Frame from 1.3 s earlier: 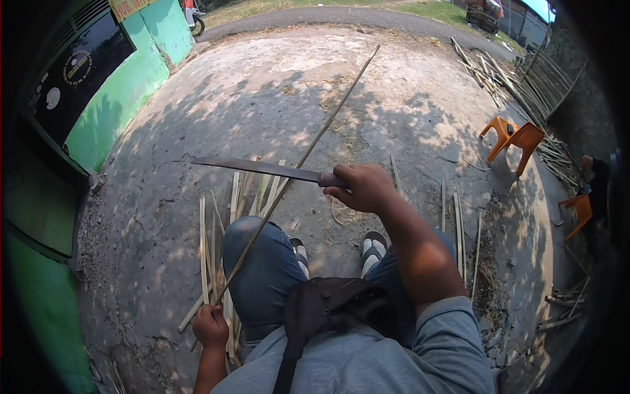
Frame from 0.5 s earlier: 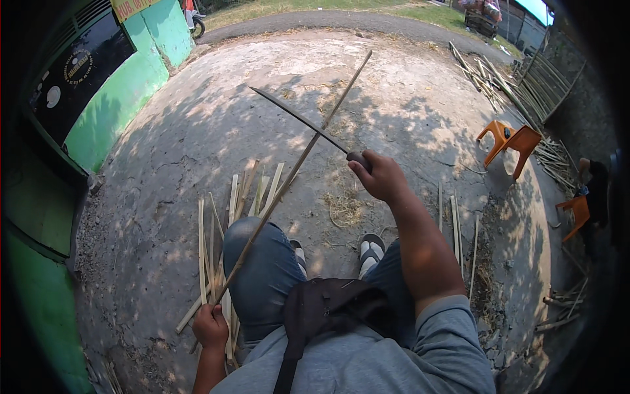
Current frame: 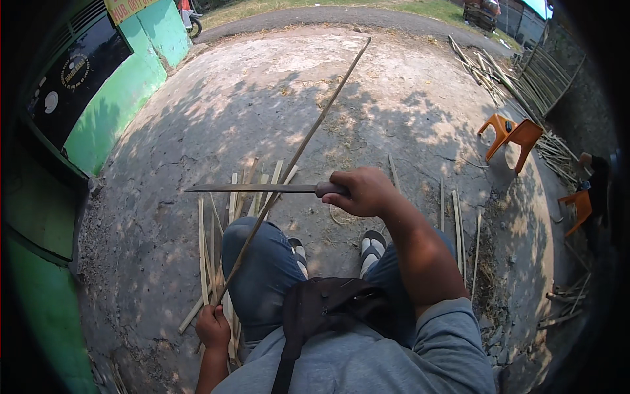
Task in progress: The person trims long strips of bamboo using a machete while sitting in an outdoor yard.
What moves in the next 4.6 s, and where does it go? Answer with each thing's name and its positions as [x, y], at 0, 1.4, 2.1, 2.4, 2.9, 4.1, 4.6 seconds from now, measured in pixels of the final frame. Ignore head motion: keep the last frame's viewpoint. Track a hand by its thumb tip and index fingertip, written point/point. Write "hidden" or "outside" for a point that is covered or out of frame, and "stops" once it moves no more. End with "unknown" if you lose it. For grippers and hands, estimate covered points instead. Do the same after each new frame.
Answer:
machete: [271, 188] [268, 184] [269, 184] [308, 116] [273, 173] [286, 144] [286, 145]
right hand: [328, 196]/[343, 187] [322, 195]/[338, 185] [321, 197]/[337, 185] [348, 158]/[363, 158] [325, 190]/[340, 180] [333, 177]/[350, 171] [333, 175]/[348, 171]

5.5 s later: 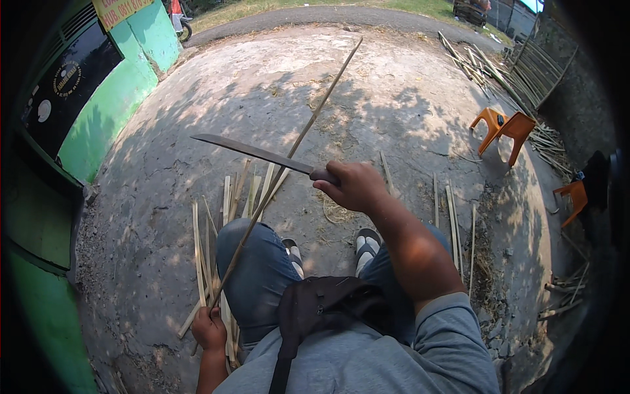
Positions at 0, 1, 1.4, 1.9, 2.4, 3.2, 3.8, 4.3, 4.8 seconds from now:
machete: [271, 157] [253, 191] [258, 187] [267, 167] [258, 182] [257, 182] [264, 174] [263, 173] [270, 154]
right hand: [317, 185]/[335, 179] [304, 202]/[319, 190] [311, 197]/[325, 186] [319, 185]/[334, 178] [311, 193]/[325, 183] [311, 195]/[325, 183] [319, 187]/[333, 178] [310, 192]/[326, 183] [316, 182]/[333, 176]

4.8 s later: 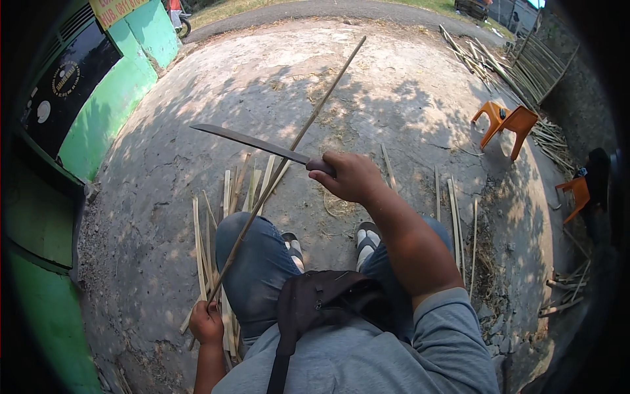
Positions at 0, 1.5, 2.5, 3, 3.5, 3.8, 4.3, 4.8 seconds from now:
machete: [268, 147] [283, 128] [263, 159] [293, 115] [258, 171] [284, 122] [257, 173] [274, 132]
right hand: [314, 174]/[332, 168] [331, 161]/[347, 158] [316, 181]/[333, 171] [336, 153]/[350, 150] [316, 183]/[330, 172] [334, 158]/[350, 155] [313, 185]/[330, 174] [326, 166]/[344, 158]

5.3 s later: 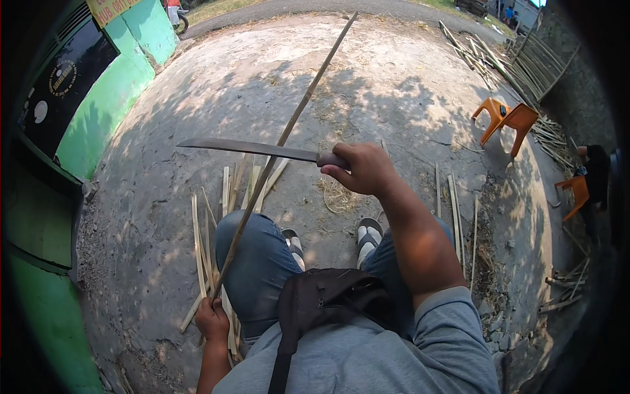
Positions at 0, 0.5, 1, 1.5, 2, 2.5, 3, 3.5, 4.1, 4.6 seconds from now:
machete: [268, 150] [266, 152] [275, 139] [262, 167] [267, 156] [288, 121] [259, 180] [285, 122] [279, 129] [269, 140]
right hand: [325, 170]/[342, 160] [320, 176]/[338, 167] [326, 166]/[345, 162] [319, 179]/[335, 167] [321, 177]/[339, 168] [333, 154]/[352, 154] [313, 190]/[329, 177] [333, 154]/[351, 153] [328, 159]/[347, 155] [320, 168]/[339, 162]

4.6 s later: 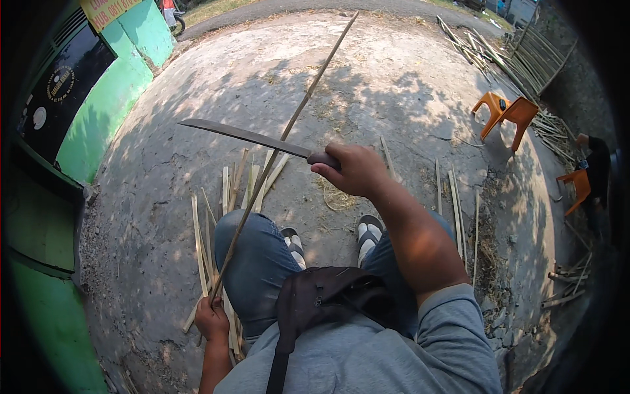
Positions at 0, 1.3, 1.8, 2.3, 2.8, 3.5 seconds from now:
machete: [264, 140] [261, 170] [261, 157] [274, 131] [250, 171] [270, 143]
right hand: [315, 166]/[335, 160] [310, 180]/[331, 170] [310, 176]/[331, 167] [322, 158]/[342, 154] [305, 186]/[323, 174] [323, 164]/[342, 161]

